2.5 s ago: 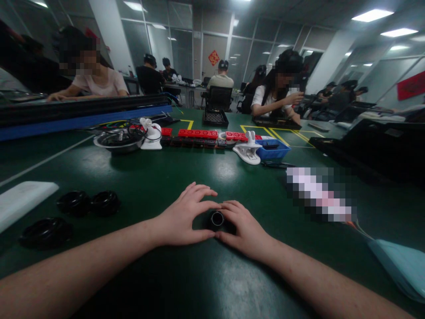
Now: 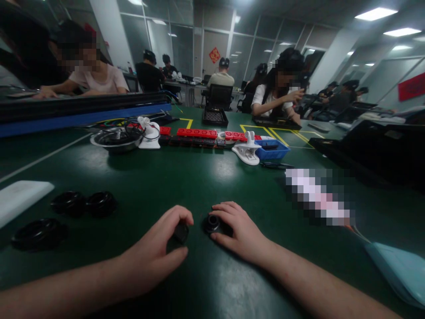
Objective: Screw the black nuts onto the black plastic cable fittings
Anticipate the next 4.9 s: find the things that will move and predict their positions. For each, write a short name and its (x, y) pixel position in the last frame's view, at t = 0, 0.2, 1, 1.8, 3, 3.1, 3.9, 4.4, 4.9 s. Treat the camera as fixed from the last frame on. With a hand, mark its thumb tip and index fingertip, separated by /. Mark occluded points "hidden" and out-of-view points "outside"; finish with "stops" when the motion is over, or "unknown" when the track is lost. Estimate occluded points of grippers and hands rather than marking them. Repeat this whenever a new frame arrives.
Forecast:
black plastic nut: (181, 233) (213, 216) hidden (211, 221) (209, 216) stops
left hand: (183, 241)/(193, 227) (214, 215)/(227, 212) (217, 231)/(242, 225) (215, 231)/(224, 211) (219, 219)/(208, 212) (217, 225)/(213, 217) (219, 234)/(212, 214) (219, 232)/(211, 210) (217, 229)/(212, 210)

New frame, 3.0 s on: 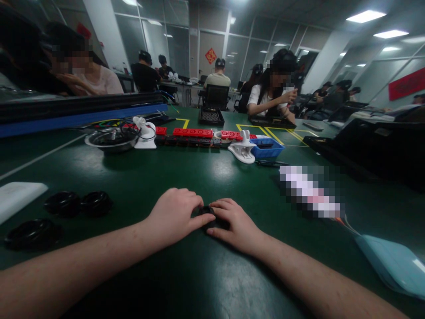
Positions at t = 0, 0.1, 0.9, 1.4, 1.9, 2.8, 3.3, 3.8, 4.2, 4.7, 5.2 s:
left hand: (214, 216)/(203, 209) (212, 221)/(208, 214) (214, 230)/(207, 211) (213, 228)/(206, 207) (211, 225)/(207, 207) (205, 228)/(224, 209) (210, 230)/(223, 202) (210, 225)/(218, 192) (206, 225)/(215, 211) (207, 224)/(209, 212) (210, 226)/(212, 213)
right hand: (207, 232)/(204, 216) (207, 232)/(204, 216) (208, 233)/(204, 216) (208, 232)/(204, 216) (207, 231)/(204, 216) (209, 232)/(206, 217) (208, 232)/(206, 217) (211, 232)/(207, 217) (211, 230)/(207, 217) (209, 228)/(207, 215) (216, 221)/(211, 205)

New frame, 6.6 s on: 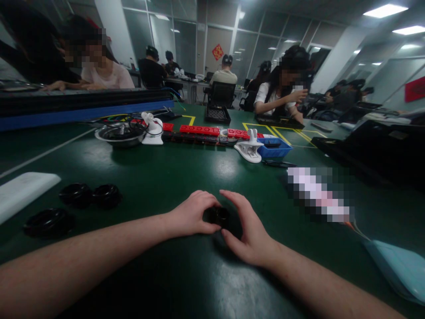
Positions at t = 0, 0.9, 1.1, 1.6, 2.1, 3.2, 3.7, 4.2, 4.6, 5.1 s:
right hand: (223, 227)/(222, 196) (225, 222)/(222, 203) (220, 227)/(215, 208) (224, 225)/(219, 200) (225, 222)/(226, 195) (224, 217)/(228, 194) unknown

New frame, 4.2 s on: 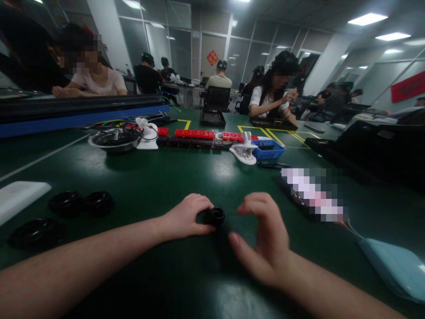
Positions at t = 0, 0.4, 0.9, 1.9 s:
right hand: (230, 230)/(233, 212) (213, 227)/(210, 207) (219, 226)/(211, 210) (214, 231)/(214, 194)

